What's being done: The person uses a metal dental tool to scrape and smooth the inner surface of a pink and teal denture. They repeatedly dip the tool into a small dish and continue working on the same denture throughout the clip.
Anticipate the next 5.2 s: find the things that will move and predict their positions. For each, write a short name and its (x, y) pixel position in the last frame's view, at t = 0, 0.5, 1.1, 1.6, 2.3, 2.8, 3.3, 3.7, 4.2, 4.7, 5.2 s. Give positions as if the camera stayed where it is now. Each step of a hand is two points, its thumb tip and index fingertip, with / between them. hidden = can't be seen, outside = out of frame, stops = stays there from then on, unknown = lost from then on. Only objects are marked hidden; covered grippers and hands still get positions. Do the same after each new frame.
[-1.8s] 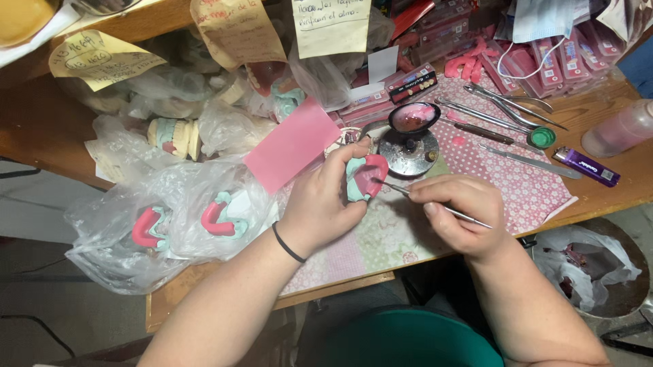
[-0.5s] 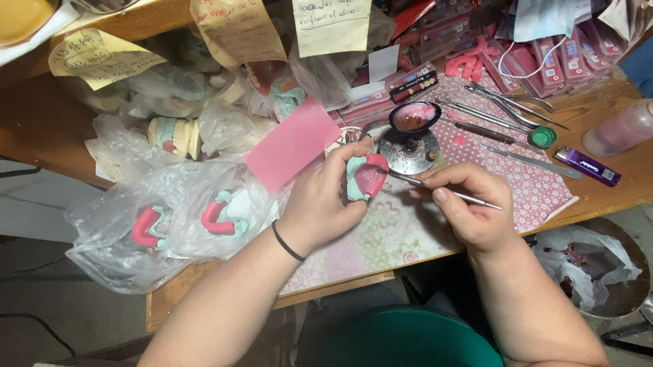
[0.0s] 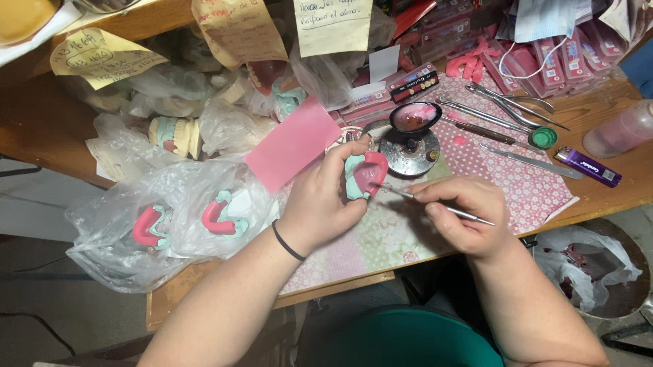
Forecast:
pink and teal denture model with pink palate: (364, 176) (365, 176) (364, 175) (363, 173) (358, 167) (354, 163) (367, 173) (381, 195) (384, 205) (395, 195) (386, 197)
silver metal dental wax spatula: (433, 204) (431, 205) (427, 207) (434, 190) (477, 147) (486, 149) (453, 174) (447, 181) (445, 187) (446, 189) (491, 166)
left hand: (354, 202)/(363, 149) (354, 201)/(361, 149) (352, 200)/(359, 148) (354, 200)/(358, 148) (367, 196)/(359, 140) (366, 191)/(342, 131) (375, 208)/(371, 142) (368, 216)/(388, 168) (368, 224)/(392, 174) (382, 226)/(393, 163) (376, 205)/(388, 178)
right hand: (424, 206)/(416, 200) (421, 209)/(412, 202) (421, 210)/(412, 204) (430, 196)/(423, 189) (469, 145)/(470, 138) (481, 147)/(485, 141) (407, 211)/(429, 181) (396, 217)/(435, 194) (394, 215)/(432, 200) (399, 212)/(424, 207) (485, 175)/(466, 143)

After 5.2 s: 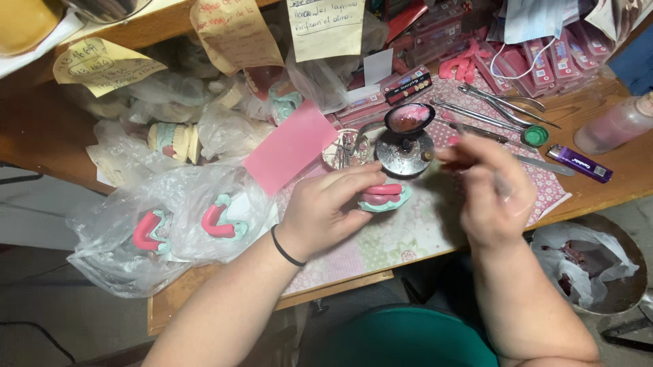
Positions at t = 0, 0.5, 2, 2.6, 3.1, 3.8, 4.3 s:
pink and teal denture model with pink palate: (383, 196) (379, 193) (374, 188) stops
silver metal dental wax spatula: (484, 163) (469, 133) (473, 163) (470, 137) (447, 188) (476, 136) (479, 148)
left hand: (374, 204)/(385, 178) (364, 207)/(377, 176) (367, 205)/(373, 175) stops
right hand: (478, 172)/(459, 142) (468, 130)/(463, 124) (474, 166)/(469, 159) (470, 135)/(467, 129) (448, 196)/(439, 187) (476, 131)/(469, 127) (477, 146)/(468, 140)

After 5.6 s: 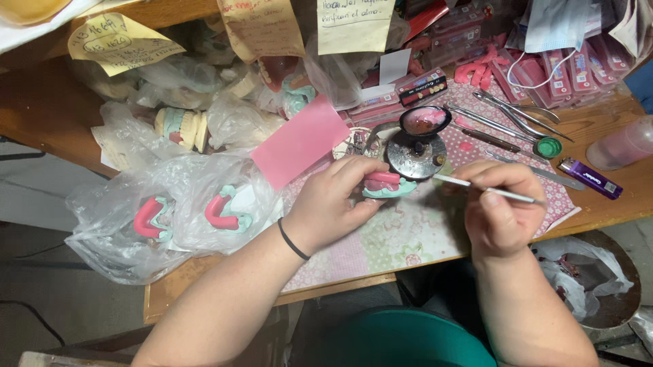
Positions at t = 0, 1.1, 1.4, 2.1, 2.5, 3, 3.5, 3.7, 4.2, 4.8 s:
silver metal dental wax spatula: (484, 189) (448, 197) (459, 191) (489, 137) (487, 144) (449, 191) (452, 190) (447, 192) (439, 190) (474, 175)
right hand: (485, 194)/(478, 184) (444, 206)/(438, 195) (466, 199)/(456, 189) (500, 134)/(489, 133) (493, 142)/(484, 137) (453, 197)/(443, 187) (454, 198)/(443, 189) (450, 200)/(439, 192) (441, 199)/(432, 189) (488, 175)/(470, 169)

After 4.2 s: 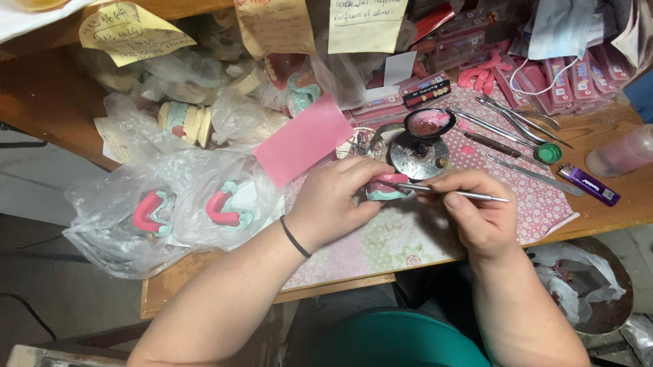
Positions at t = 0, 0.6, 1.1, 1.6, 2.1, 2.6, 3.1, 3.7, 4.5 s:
silver metal dental wax spatula: (442, 191) (477, 177) (490, 142) (470, 179) (462, 191) (469, 187) (503, 156) (493, 152) (450, 188)
right hand: (444, 199)/(435, 190) (491, 177)/(473, 172) (498, 138)/(482, 135) (484, 181)/(468, 172) (464, 198)/(450, 188) (477, 192)/(461, 184) (510, 154)/(494, 148) (504, 149)/(482, 141) (458, 192)/(444, 185)

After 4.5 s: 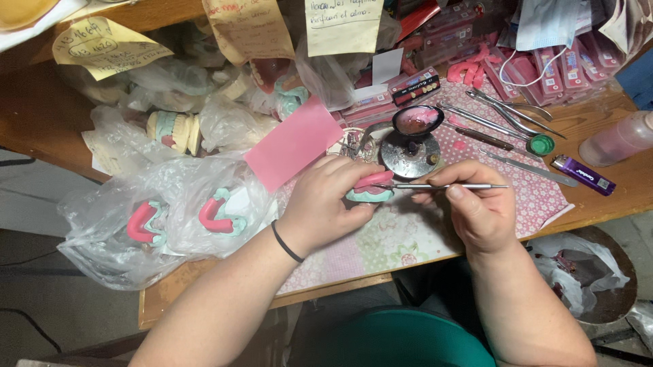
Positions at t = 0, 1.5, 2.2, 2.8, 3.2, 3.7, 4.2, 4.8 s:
silver metal dental wax spatula: (441, 186) (464, 165) (428, 191) (478, 136) (468, 164) (443, 193) (428, 198) (436, 195)
right hand: (449, 190)/(435, 183) (478, 162)/(456, 156) (438, 195)/(425, 187) (489, 129)/(472, 128) (479, 161)/(460, 157) (445, 198)/(432, 190) (430, 208)/(419, 200) (443, 200)/(428, 192)

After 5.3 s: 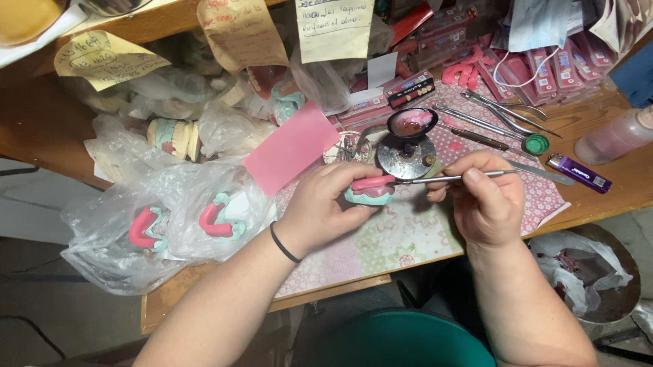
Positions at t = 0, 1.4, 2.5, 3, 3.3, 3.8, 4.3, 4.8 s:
pink and teal denture model with pink palate: (370, 190) (366, 187) (383, 197) (378, 194) (369, 178) (361, 168) (362, 168) (363, 173)
silver metal dental wax spatula: (451, 178) (485, 151) (441, 187) (446, 189) (496, 166) (475, 175) stops
left hand: (378, 205)/(383, 172) (363, 203)/(354, 179) (379, 223)/(381, 150) (376, 221)/(377, 169) (378, 204)/(375, 152) (367, 196)/(352, 137) (365, 198)/(355, 132) (366, 203)/(359, 137)
right hand: (467, 173)/(449, 172) (494, 149)/(483, 143) (390, 219)/(419, 216) (393, 216)/(419, 198) (494, 160)/(482, 152) (484, 179)/(478, 171) (489, 145)/(490, 141) (454, 123)/(450, 121)

